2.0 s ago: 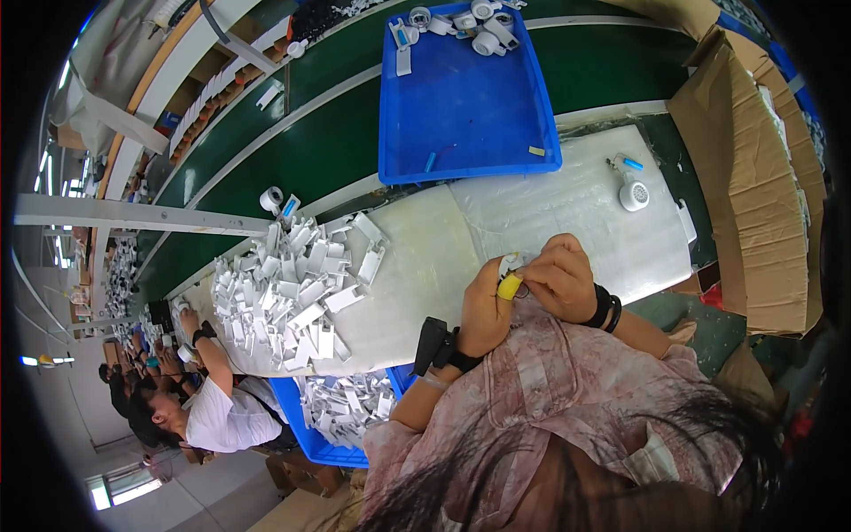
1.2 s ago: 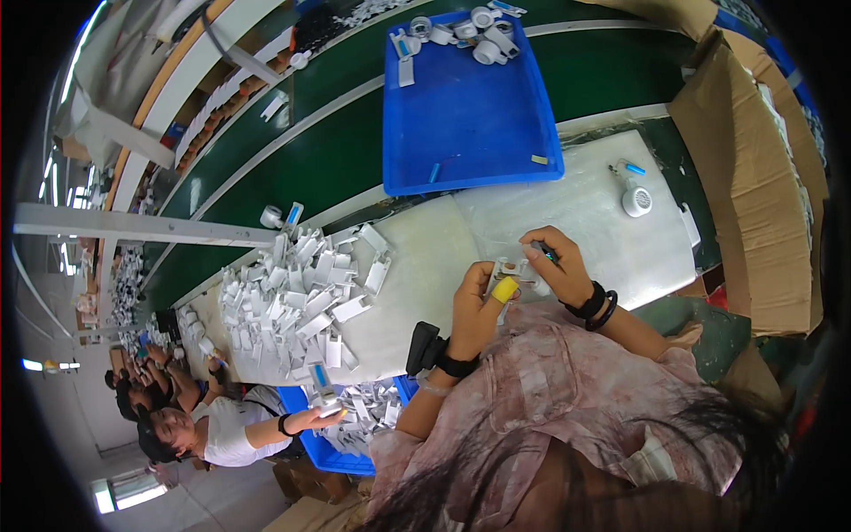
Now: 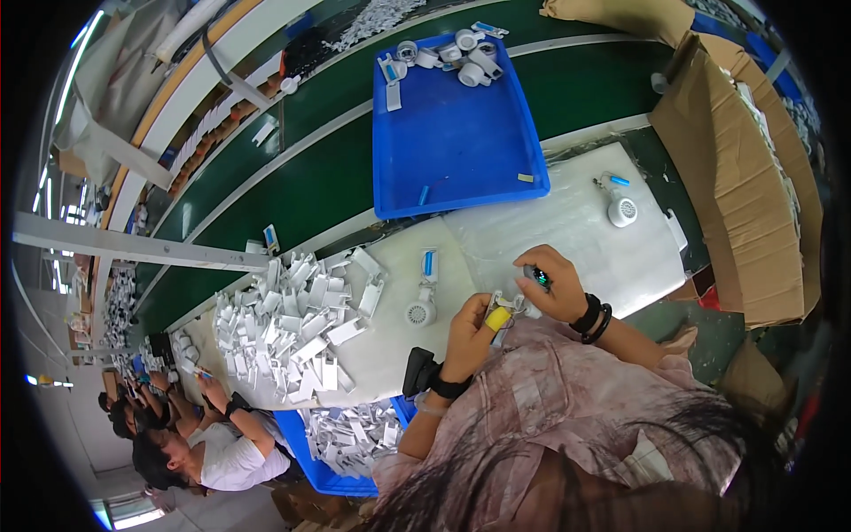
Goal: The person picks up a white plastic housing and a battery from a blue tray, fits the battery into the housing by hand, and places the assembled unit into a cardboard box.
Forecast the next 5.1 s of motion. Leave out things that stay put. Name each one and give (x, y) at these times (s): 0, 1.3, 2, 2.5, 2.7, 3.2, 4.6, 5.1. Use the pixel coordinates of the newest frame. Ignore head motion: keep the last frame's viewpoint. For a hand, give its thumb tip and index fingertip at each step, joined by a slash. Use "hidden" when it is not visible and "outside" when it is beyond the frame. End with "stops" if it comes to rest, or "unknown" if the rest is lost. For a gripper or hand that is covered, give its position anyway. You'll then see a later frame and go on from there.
white mini fan housing with blue battery: (509, 310) (509, 307) (323, 226) (310, 220) stops
white mini fan housing with blue battery: (424, 293) (424, 293) (424, 293) (428, 289) (437, 285) (473, 292) (485, 314) (508, 330)
left hand: (503, 313)/(503, 302) (496, 305)/(498, 299) (318, 229)/(320, 226) (436, 318)/(417, 298) (455, 317)/(433, 296) (464, 310)/(462, 283) (495, 323)/(489, 297) (501, 316)/(510, 297)
right hand: (522, 282)/(522, 263) (518, 281)/(515, 266) (506, 293)/(510, 294) (496, 292)/(501, 294) (487, 291)/(492, 299) (486, 304)/(491, 291) (497, 316)/(501, 307) (517, 325)/(516, 312)

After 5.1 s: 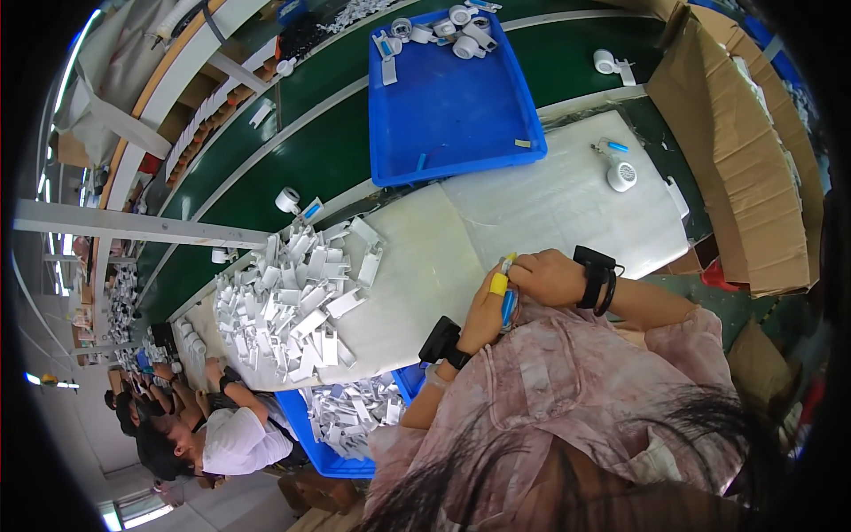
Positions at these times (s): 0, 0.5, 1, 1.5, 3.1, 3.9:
white mini fan housing with blue battery: (508, 293) (502, 279) (513, 264) (487, 282) (521, 270) hidden
left hand: (500, 279)/(509, 261) (490, 268)/(486, 244) (503, 271)/(503, 251) (466, 268)/(465, 251) (447, 335)/(443, 325) (491, 267)/(493, 259)
right hand: (518, 289)/(515, 275) (529, 291)/(528, 279) (513, 293)/(513, 274) (513, 291)/(514, 278) (512, 259)/(506, 244) unknown

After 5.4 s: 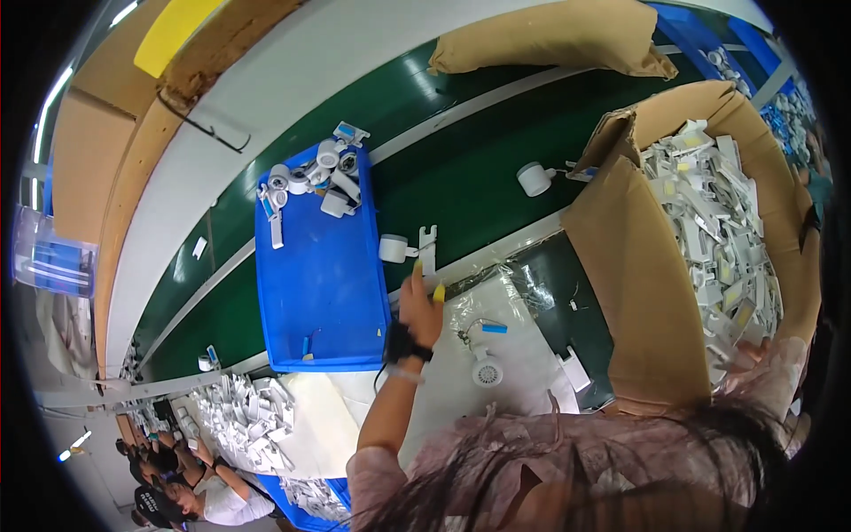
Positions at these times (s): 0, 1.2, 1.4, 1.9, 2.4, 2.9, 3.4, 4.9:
white mini fan housing with blue battery: (408, 249) (374, 437) (354, 437) (338, 444) (352, 484) (328, 473) (326, 468) (328, 479)
white mini fan housing with blue battery: (548, 177) (534, 193) (504, 206) (448, 393) (397, 448) stops
left hand: (438, 292)/(421, 269) (402, 440)/(401, 423) (369, 432)/(370, 414) (350, 432)/(351, 412) (363, 480)/(376, 447) (352, 453)/(363, 434) (347, 440)/(357, 434) (355, 462)/(361, 450)
right hand: (790, 213)/(789, 191) (539, 204)/(520, 174) (509, 222)/(498, 183) (440, 388)/(454, 362) (382, 453)/(374, 447) (362, 461)/(364, 457) (367, 452)/(362, 448) (369, 460)/(360, 462)

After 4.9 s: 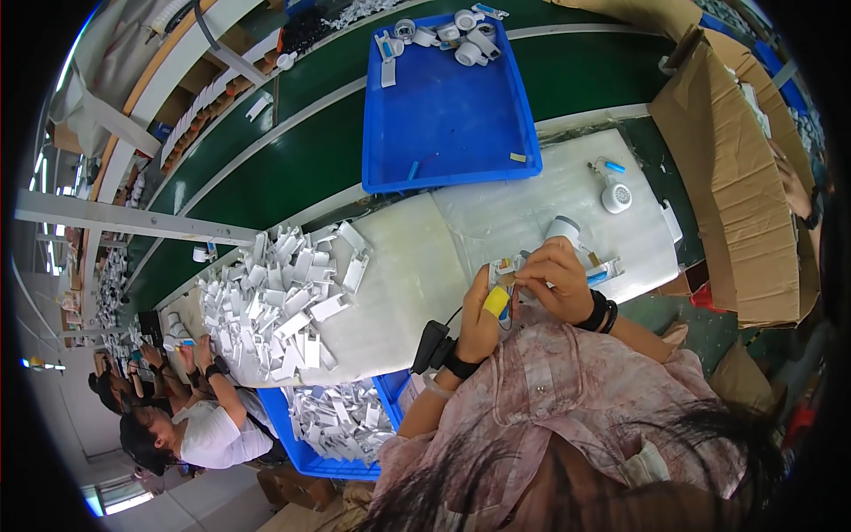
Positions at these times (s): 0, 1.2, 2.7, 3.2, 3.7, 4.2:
white mini fan housing with blue battery: (507, 279) (505, 279) (515, 288) (507, 280) (445, 259) (308, 165)
left hand: (502, 288)/(511, 268) (502, 287)/(506, 277) (504, 290)/(503, 281) (499, 286)/(499, 278) (425, 254)/(428, 251) (319, 199)/(321, 190)
right hand: (524, 281)/(523, 274) (522, 285)/(520, 278) (523, 260)/(523, 256) (517, 257)/(518, 253) (545, 238)/(541, 221) (594, 266)/(591, 257)

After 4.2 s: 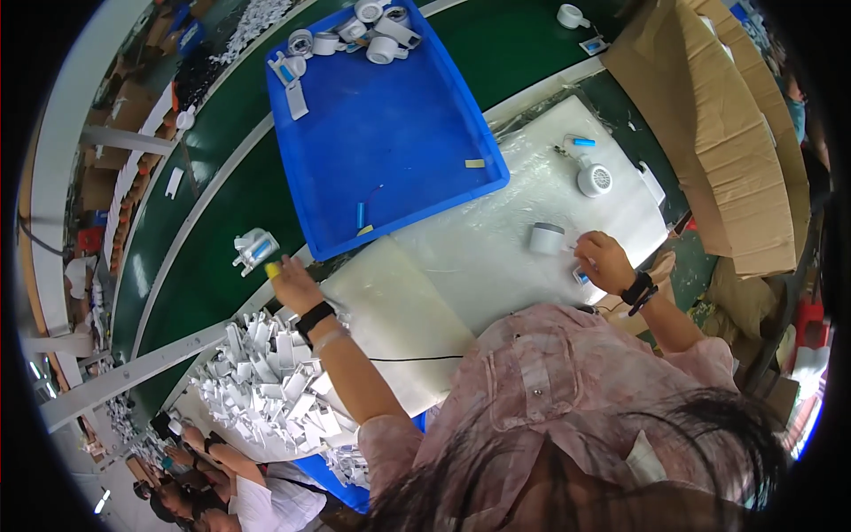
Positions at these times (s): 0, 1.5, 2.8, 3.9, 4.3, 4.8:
white mini fan housing with blue battery: (561, 247) (533, 376) (552, 348) (548, 334) (547, 334) (542, 327)
left hand: (271, 270)/(269, 257) (492, 338)/(472, 309) (525, 334)/(526, 304) (537, 327)/(535, 301) (527, 331)/(527, 311) (530, 328)/(522, 307)
right hand: (584, 259)/(579, 252) (540, 344)/(527, 343) (545, 324)/(550, 322) (544, 321)/(547, 322) (542, 329)/(546, 327) (542, 326)/(545, 330)

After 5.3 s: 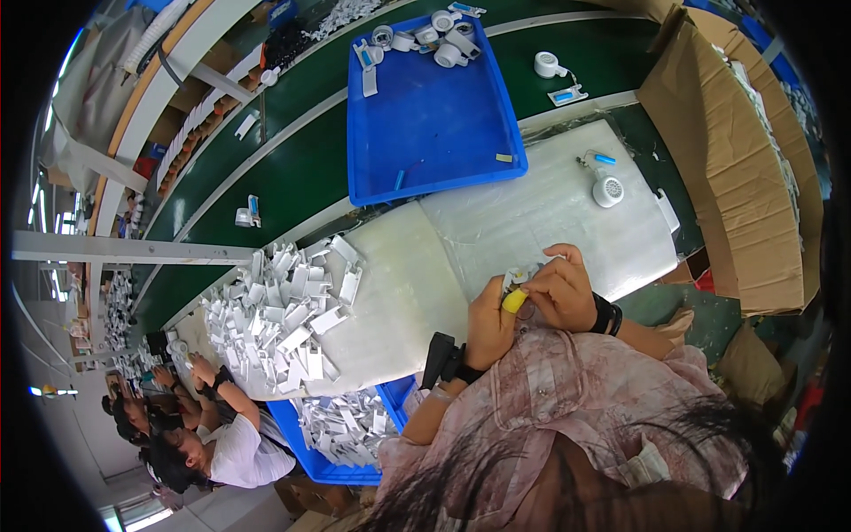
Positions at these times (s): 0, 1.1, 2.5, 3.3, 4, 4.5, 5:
white mini fan housing with blue battery: (520, 277) (519, 288) (460, 281) (313, 166) stops
white mini fan housing with blue battery: (556, 76) (556, 76) (556, 76) (556, 76) (557, 123) (506, 296) (484, 295)
left hand: (517, 290)/(516, 279) (513, 293)/(511, 280) (443, 266)/(443, 263) (297, 209)/(295, 207) (478, 246)/(470, 224) (519, 288)/(503, 254) (494, 276)/(503, 268)
right hand: (527, 288)/(529, 288) (524, 261)/(524, 255) (526, 235)/(523, 221) (535, 101)/(534, 101) (564, 145)/(565, 147) (529, 270)/(522, 272) (525, 270)/(524, 267)

